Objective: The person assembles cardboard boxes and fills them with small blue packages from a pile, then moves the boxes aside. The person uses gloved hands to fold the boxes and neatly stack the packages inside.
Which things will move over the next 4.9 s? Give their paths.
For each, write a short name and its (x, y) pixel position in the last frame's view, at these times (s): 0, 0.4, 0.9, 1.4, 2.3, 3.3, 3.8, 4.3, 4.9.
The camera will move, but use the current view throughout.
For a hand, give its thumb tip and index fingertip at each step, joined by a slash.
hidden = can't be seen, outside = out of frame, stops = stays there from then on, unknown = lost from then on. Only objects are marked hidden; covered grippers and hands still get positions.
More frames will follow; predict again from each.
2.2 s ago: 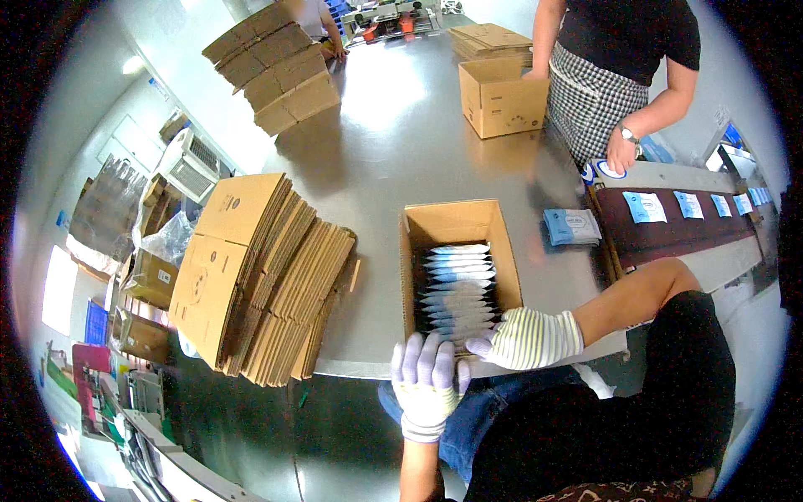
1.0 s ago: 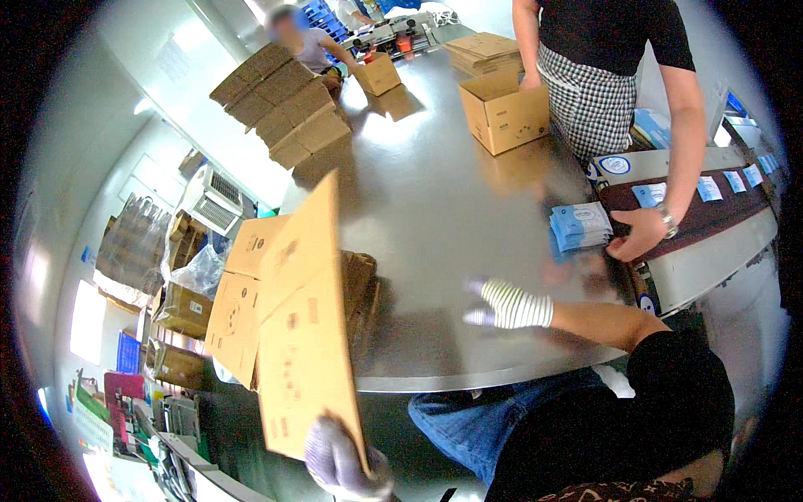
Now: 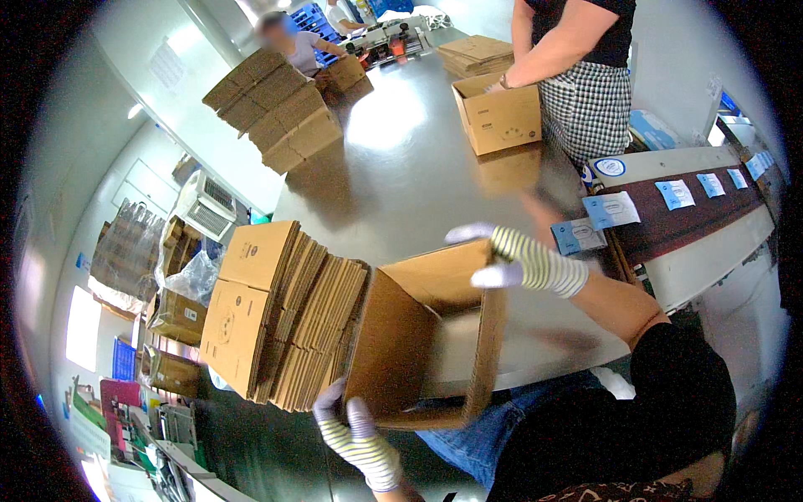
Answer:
brown cardboard box: (424, 336) (417, 326) (425, 328) (413, 334) (448, 316) (424, 309) stops
left hand: (355, 400)/(346, 391) (369, 357)/(369, 347) (389, 325)/(387, 316) (425, 331)/(411, 306) (472, 366)/(458, 352) (436, 375)/(435, 377) stops
right hand: (474, 285)/(452, 241) (466, 283)/(444, 250) (462, 306)/(464, 300) (413, 302)/(406, 289) (429, 337)/(431, 300) (445, 286)/(440, 295) (443, 288)/(441, 293) (443, 287)/(442, 294) (450, 284)/(443, 294)

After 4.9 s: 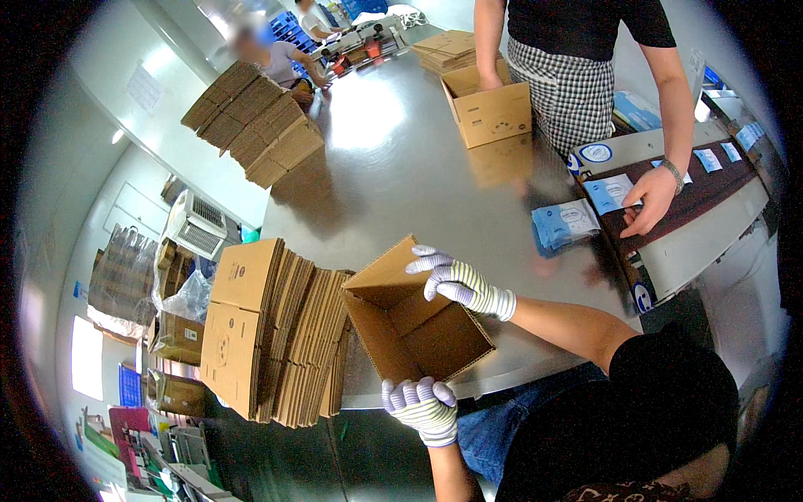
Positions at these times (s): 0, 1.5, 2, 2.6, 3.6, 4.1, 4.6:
brown cardboard box: (417, 318) (416, 317) (410, 324) (407, 326) (412, 330) (419, 325) (437, 325)
bunch of blue packages: hidden (567, 226) (567, 226) (567, 226) (568, 230) (526, 284) (436, 356)
left hand: (432, 383)/(433, 386) (430, 384)/(431, 386) (435, 378)/(429, 387) (425, 381)/(423, 392) (419, 386)/(417, 400) (463, 386)/(445, 389) (497, 392)/(485, 397)
right hand: (438, 291)/(433, 300) (438, 293)/(431, 301) (427, 302)/(423, 310) (501, 264)/(490, 245) (568, 230)/(570, 218) (534, 307)/(519, 269) (444, 347)/(426, 333)

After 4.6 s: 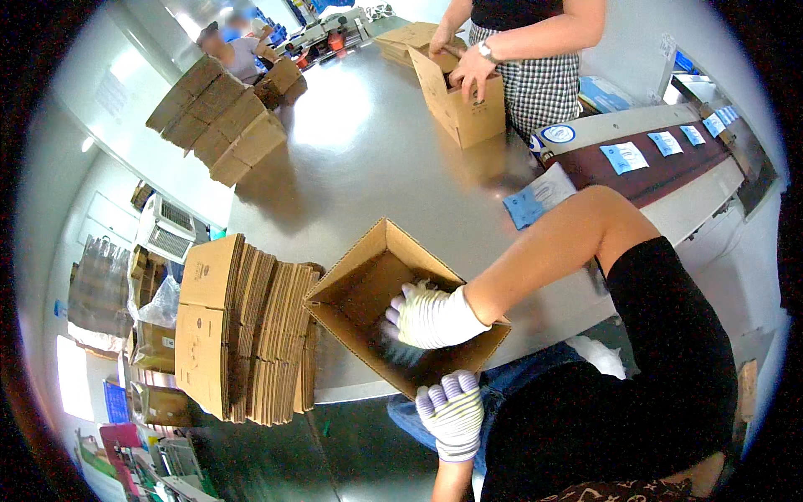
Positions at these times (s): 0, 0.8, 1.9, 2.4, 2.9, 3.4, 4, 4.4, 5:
brown cardboard box: (401, 310) (380, 286) (398, 287) (348, 326) (344, 353) (344, 346) (345, 331) (388, 284) (376, 268)
bunch of blue packages: (528, 206) (528, 206) (535, 206) (460, 263) (368, 315) (380, 326) (379, 305) stops
bunch of blue packages: hidden hidden hidden hidden (527, 228) (527, 228) (527, 228) (527, 228) (521, 197)
left hand: (469, 375)/(457, 381) (441, 378)/(435, 379) (443, 370)/(433, 373) (427, 372)/(423, 377) (435, 366)/(434, 374) (435, 363)/(434, 373) (433, 371)/(418, 370) (432, 363)/(416, 359) (432, 359)/(414, 353)
right hand: (412, 332)/(393, 319) (462, 299)/(453, 265) (540, 190)/(533, 186) (478, 280)/(477, 254) (372, 297)/(362, 287) (403, 324)/(384, 308) (459, 203)/(452, 160) (531, 154)/(533, 145) (525, 174)/(516, 165)

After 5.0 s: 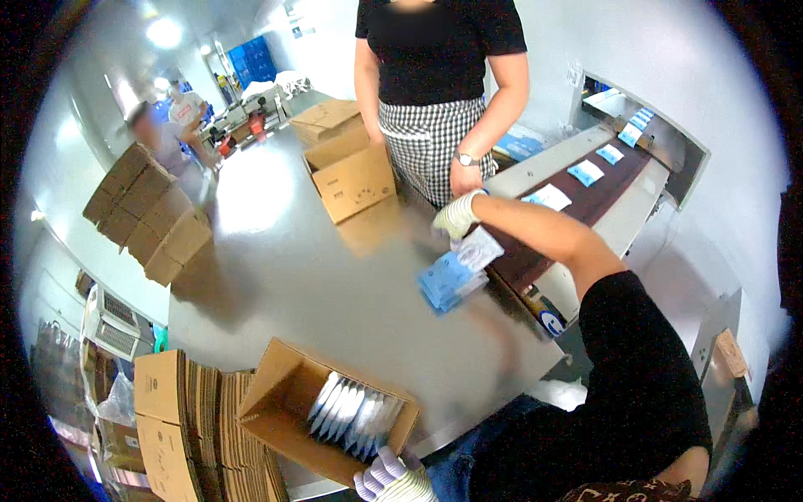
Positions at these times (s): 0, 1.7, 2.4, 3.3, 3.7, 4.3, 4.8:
brown cardboard box: (326, 412) (365, 371) (196, 171) stops
brown cardboard box: (164, 427) (164, 427) (164, 431) (167, 439) (370, 375) (369, 400) (353, 412)
bunch of blue packages: (453, 279) (339, 371) hidden hidden hidden hidden hidden
left hand: (403, 447)/(384, 446) (382, 461)/(356, 452) outside outside/(217, 497) outside outside outside/(268, 501)
right hand: (452, 244)/(442, 236) (391, 440)/(370, 432) (393, 419)/(371, 398) (400, 417)/(380, 399) (374, 250)/(352, 236) (385, 282)/(375, 272) (361, 295)/(356, 289)

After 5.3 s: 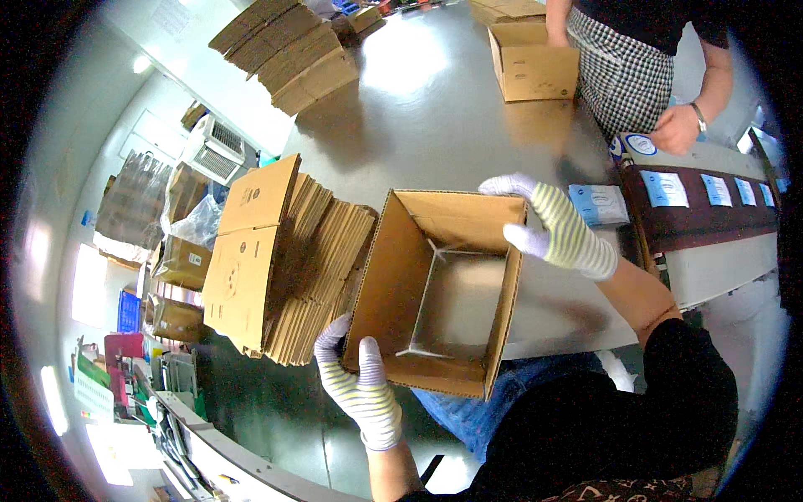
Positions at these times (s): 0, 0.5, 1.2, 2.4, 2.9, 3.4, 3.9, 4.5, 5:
brown cardboard box: (437, 291) (442, 291) (411, 304) (508, 272) stops
left hand: (363, 338)/(346, 324) (428, 294)/(428, 283) (382, 322)/(380, 315) (498, 355)/(486, 363) (489, 362)/(481, 369) (482, 365)/(481, 367) (485, 366)/(484, 367) stops
right hand: (508, 236)/(488, 197) (466, 281)/(477, 265) (472, 245)/(470, 208) (527, 222)/(512, 216) (515, 232)/(497, 221) stops

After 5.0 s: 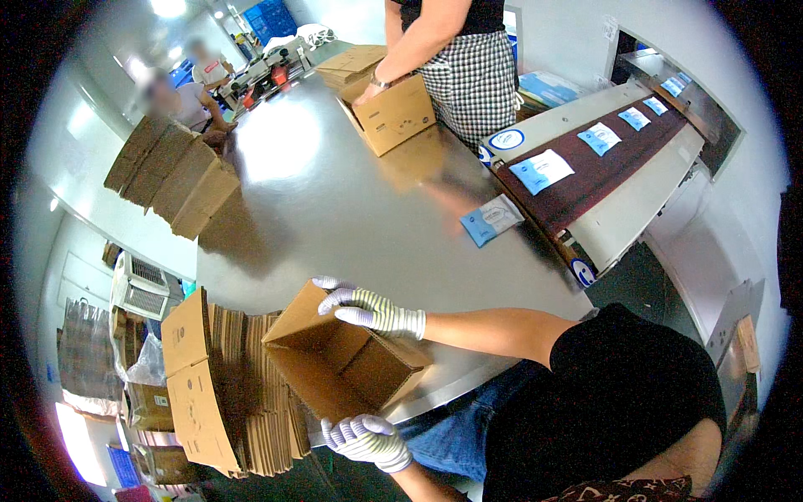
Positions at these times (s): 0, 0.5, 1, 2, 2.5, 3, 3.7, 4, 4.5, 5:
brown cardboard box: (341, 354) (341, 355) (343, 356) (334, 360) (331, 361) (332, 360) (353, 353) (321, 363) stops
bunch of blue packages: (492, 220) (492, 220) (492, 220) (492, 220) (476, 259) (452, 299) (398, 378) (375, 379) stops
left hand: (362, 419)/(368, 424) (359, 420)/(363, 422) (356, 414)/(358, 418) (353, 415)/(359, 420) (351, 417)/(356, 424) (394, 406)/(377, 424) (430, 406)/(428, 407) (402, 408)/(404, 418) (394, 394)/(385, 417) (390, 396)/(384, 419)
right hand: (339, 318)/(325, 314) (338, 320)/(324, 315) (335, 321)/(318, 313) (483, 186)/(471, 181) (492, 261)/(477, 247) (453, 318)/(433, 312) (411, 381)/(409, 373) (385, 397)/(335, 384) (435, 334)/(427, 312) (466, 215)/(467, 205)

